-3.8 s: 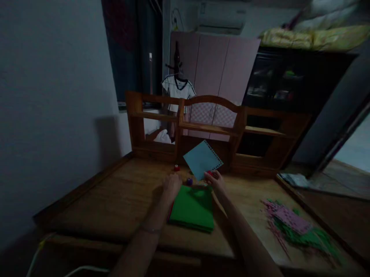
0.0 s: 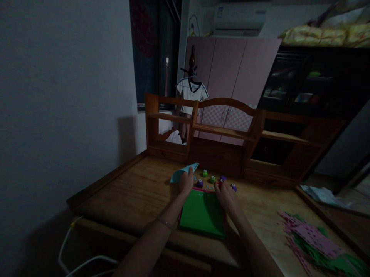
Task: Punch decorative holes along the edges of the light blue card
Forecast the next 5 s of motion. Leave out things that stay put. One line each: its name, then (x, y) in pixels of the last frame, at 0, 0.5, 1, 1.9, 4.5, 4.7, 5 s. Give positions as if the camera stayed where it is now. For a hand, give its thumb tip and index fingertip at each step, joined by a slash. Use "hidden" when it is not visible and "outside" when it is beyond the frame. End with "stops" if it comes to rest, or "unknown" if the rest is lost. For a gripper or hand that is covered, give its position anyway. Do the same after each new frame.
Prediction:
light blue card: (183, 172) (194, 159) (201, 154) (215, 166) (215, 169) stops
red craft punch: (221, 183) (223, 178) (224, 178) (231, 173) (220, 179) stops
left hand: (191, 167)/(194, 178) (201, 157)/(204, 164) (201, 166)/(204, 172) (211, 177)/(211, 177) (212, 178)/(214, 180) stops
right hand: (216, 183)/(220, 184) (219, 178)/(219, 178) (222, 177)/(221, 178) (237, 172)/(230, 173) (218, 180)/(218, 177) stops

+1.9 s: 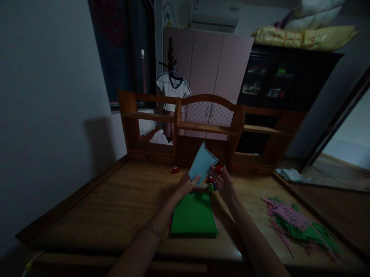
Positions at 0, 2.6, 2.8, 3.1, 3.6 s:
red craft punch: (219, 169) (208, 176) stops
right hand: (224, 168)/(217, 170) (207, 178)/(207, 175) stops

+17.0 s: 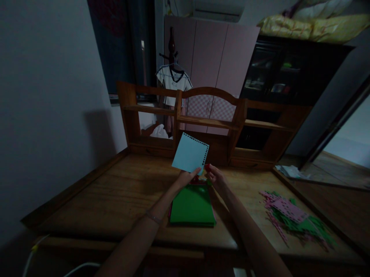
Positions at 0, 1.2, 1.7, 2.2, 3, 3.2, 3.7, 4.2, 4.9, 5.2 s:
light blue card: (191, 153) (201, 158) hidden hidden (199, 157) (198, 156) (197, 155) (200, 156) (202, 157) (198, 155)
right hand: (211, 167)/(207, 166) (202, 174)/(201, 173) (203, 174)/(203, 169) (206, 171)/(206, 166) (210, 168)/(209, 165) (213, 167)/(212, 164) (203, 172)/(202, 168) stops

